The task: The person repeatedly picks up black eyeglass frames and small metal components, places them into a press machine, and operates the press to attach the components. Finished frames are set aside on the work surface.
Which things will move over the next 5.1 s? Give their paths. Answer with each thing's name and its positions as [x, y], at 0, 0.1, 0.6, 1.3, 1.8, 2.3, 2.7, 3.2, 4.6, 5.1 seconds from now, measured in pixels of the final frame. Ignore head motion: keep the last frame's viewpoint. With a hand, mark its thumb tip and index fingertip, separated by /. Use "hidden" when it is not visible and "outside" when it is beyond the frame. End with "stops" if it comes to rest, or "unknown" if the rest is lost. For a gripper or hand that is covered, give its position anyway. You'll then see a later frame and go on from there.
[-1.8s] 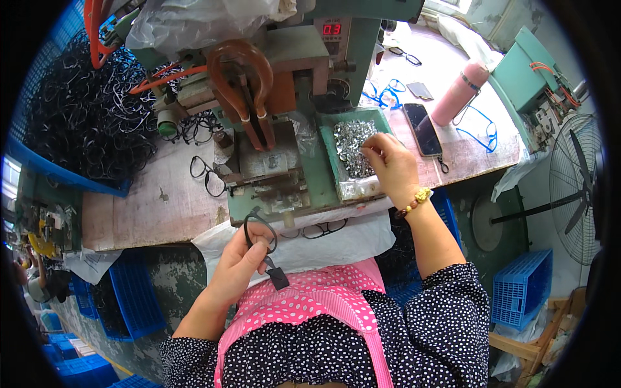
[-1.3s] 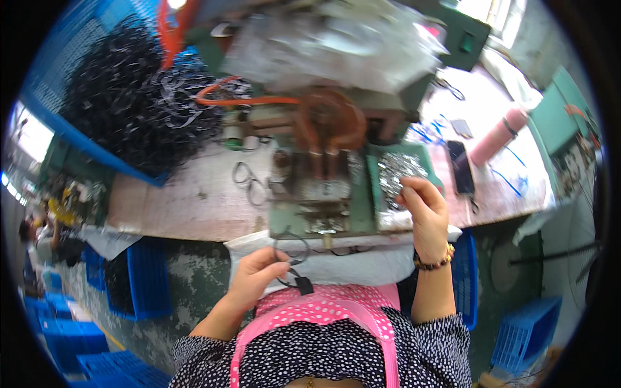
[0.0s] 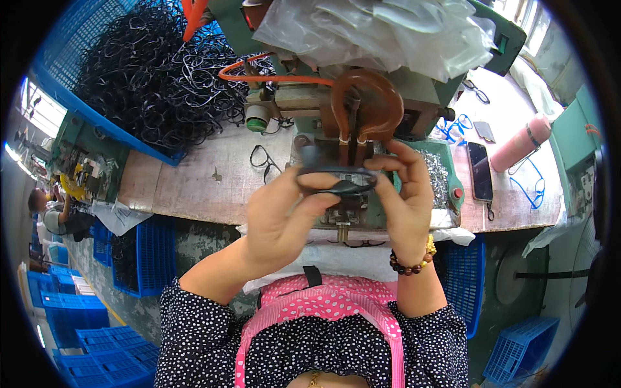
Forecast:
black eyeglass frame: [336, 180] [353, 172] [351, 171] [349, 248] stops
black eyeglass frame: [265, 163] [265, 163] [265, 163] [265, 163] [241, 172] [246, 156] [251, 132] [325, 172] [382, 163] [382, 163]
left hand: [320, 193]/[326, 180] [336, 190]/[339, 178] [346, 195]/[340, 177] [264, 155]/[275, 145] [239, 178]/[239, 176] [235, 169]/[245, 152] [236, 144]/[255, 135] [320, 189]/[325, 179] [222, 127]/[208, 119] [173, 143]/[176, 147]
right hand: [374, 177]/[388, 145] [393, 176]/[402, 148] [441, 190]/[443, 178] [426, 183]/[426, 177] [426, 186]/[425, 182] [397, 182]/[399, 174] [364, 176]/[372, 153] [367, 176]/[379, 142] [419, 184]/[419, 181] [425, 187]/[425, 183]

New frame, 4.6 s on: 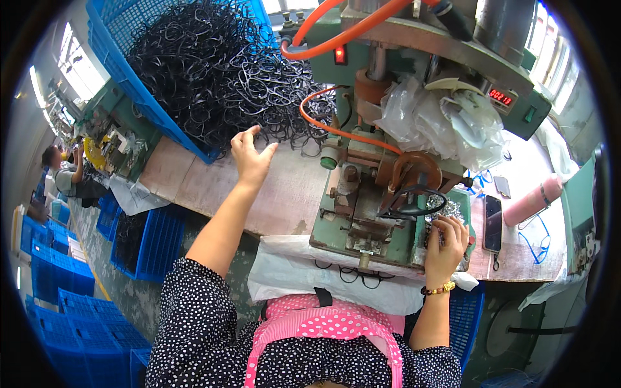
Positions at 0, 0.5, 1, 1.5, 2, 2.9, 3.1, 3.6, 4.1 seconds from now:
black eyeglass frame: hidden [214, 140] [292, 189] [268, 162] [335, 189] [403, 207] [410, 207] stops
black eyeglass frame: hidden hidden hidden hidden hidden hidden hidden [276, 142] [277, 195]
left hand: [266, 139]/[255, 128] [220, 142]/[222, 147] [295, 176]/[290, 187] [272, 167]/[285, 164] [344, 203]/[353, 191] [386, 226]/[388, 209] [319, 170]/[323, 161] [299, 166]/[293, 160] [269, 171]/[269, 177]
right hand: [437, 227]/[438, 224] [442, 231]/[443, 227] [449, 236]/[451, 234] [405, 216]/[414, 200] [389, 212]/[408, 183] [432, 230]/[436, 229] [440, 227]/[440, 223] [442, 233]/[445, 229] [444, 232]/[442, 227]

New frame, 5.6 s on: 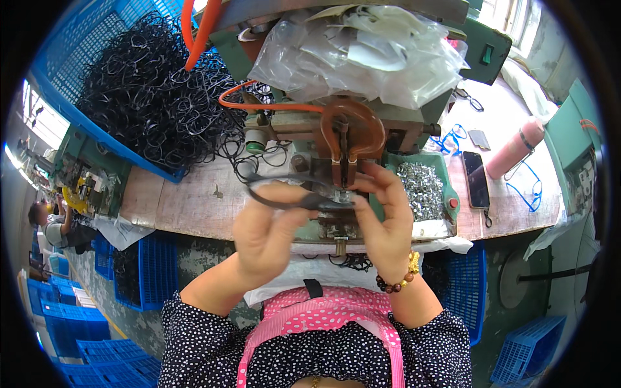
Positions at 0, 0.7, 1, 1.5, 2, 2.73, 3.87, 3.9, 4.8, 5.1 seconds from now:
black eyeglass frame: [296, 194] [406, 171] [425, 147] [436, 127] [423, 139] hidden hidden hidden hidden hidden
black eyeglass frame: hidden hidden hidden hidden hidden hidden [249, 190] [251, 189] [210, 164] [248, 136]
left hand: [297, 207]/[303, 193] [367, 207]/[357, 185] [375, 200]/[363, 184] [374, 198]/[363, 170] [276, 171]/[269, 157] [269, 187]/[261, 174] [237, 179]/[229, 179] [238, 177]/[230, 178] [217, 174]/[209, 169] [243, 153]/[245, 136]
right hand: [357, 198]/[368, 166] [429, 200]/[428, 187] [416, 192]/[420, 183] [422, 185]/[431, 174] [424, 191]/[426, 180] [426, 199]/[427, 191] [421, 205]/[419, 200] [421, 205]/[419, 200] [385, 197]/[388, 187] [343, 196]/[361, 163]

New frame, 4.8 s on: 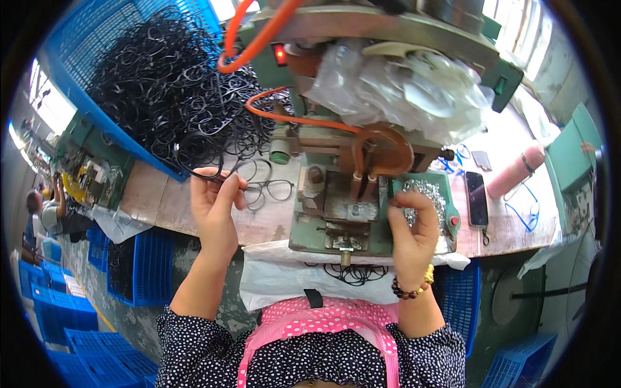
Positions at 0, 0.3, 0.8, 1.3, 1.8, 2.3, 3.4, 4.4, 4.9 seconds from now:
black eyeglass frame: [221, 167] [264, 143] [358, 195] [379, 203] [394, 196] [374, 203] [374, 203] hidden hidden
black eyeglass frame: [267, 190] [267, 190] [267, 190] [267, 190] [267, 190] [267, 190] [241, 192] [290, 151] [366, 205]
left hand: [231, 178]/[223, 172] [267, 161]/[270, 144] [346, 216]/[346, 205] [357, 223]/[355, 205] [335, 216]/[333, 200] [261, 197]/[257, 192] [233, 190]/[234, 192] [276, 168]/[285, 157] [341, 222]/[345, 210]
right hand: [393, 213]/[397, 203] [354, 209]/[373, 179] [392, 207]/[401, 184] [429, 221]/[432, 209] [424, 208]/[425, 205] [426, 211]/[427, 207] [427, 214]/[426, 208] [354, 208]/[367, 184] [384, 208]/[394, 182]

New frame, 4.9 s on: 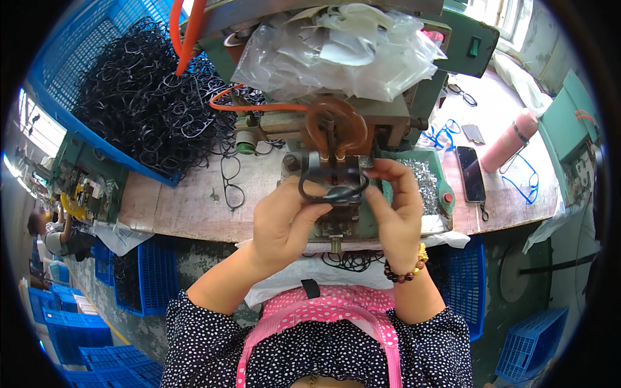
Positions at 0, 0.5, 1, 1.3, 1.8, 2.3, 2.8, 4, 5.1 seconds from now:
black eyeglass frame: [333, 185] [345, 187] [343, 184] [347, 179] [347, 179] [347, 179] hidden hidden hidden
black eyeglass frame: [232, 181] [232, 181] [232, 181] [232, 181] [232, 181] [244, 204] [230, 186] [247, 147] [446, 183]
left hand: [321, 207]/[322, 195] [329, 204]/[327, 191] [322, 203]/[326, 189] [237, 185]/[229, 171] [246, 208]/[241, 199] [241, 193]/[238, 196] [218, 187]/[226, 182] [242, 160]/[246, 149] [360, 219]/[354, 185]
right hand: [367, 190]/[375, 162] [432, 203]/[438, 193] [396, 176]/[399, 169] [413, 192]/[415, 190] [421, 195]/[419, 187] [420, 195]/[417, 189] [399, 194]/[399, 188] [341, 190]/[354, 157] [412, 197]/[415, 190]

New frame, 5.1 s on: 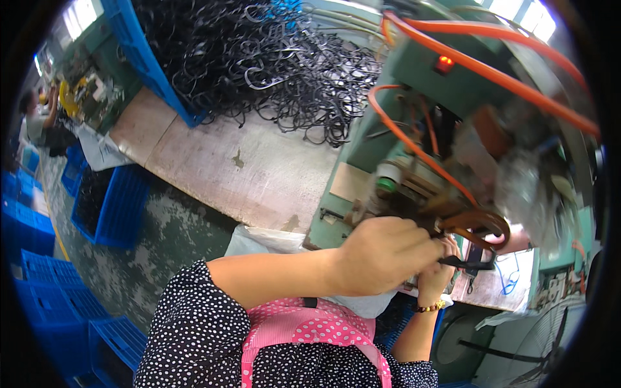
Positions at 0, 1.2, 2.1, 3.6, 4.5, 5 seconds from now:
black eyeglass frame: [464, 254] [506, 297] [506, 297] hidden hidden hidden
black eyeglass frame: hidden hidden [296, 164] [329, 200] [381, 166] [413, 228]
left hand: [423, 272]/[440, 245] [314, 156]/[313, 129] [286, 155]/[300, 138] [320, 206]/[322, 196] [375, 180]/[376, 166] [398, 241]/[408, 232]
right hand: [428, 250]/[434, 246] [453, 270]/[463, 262] [437, 253]/[439, 247] [416, 251]/[424, 246] [405, 234]/[435, 212] [437, 245]/[444, 228]

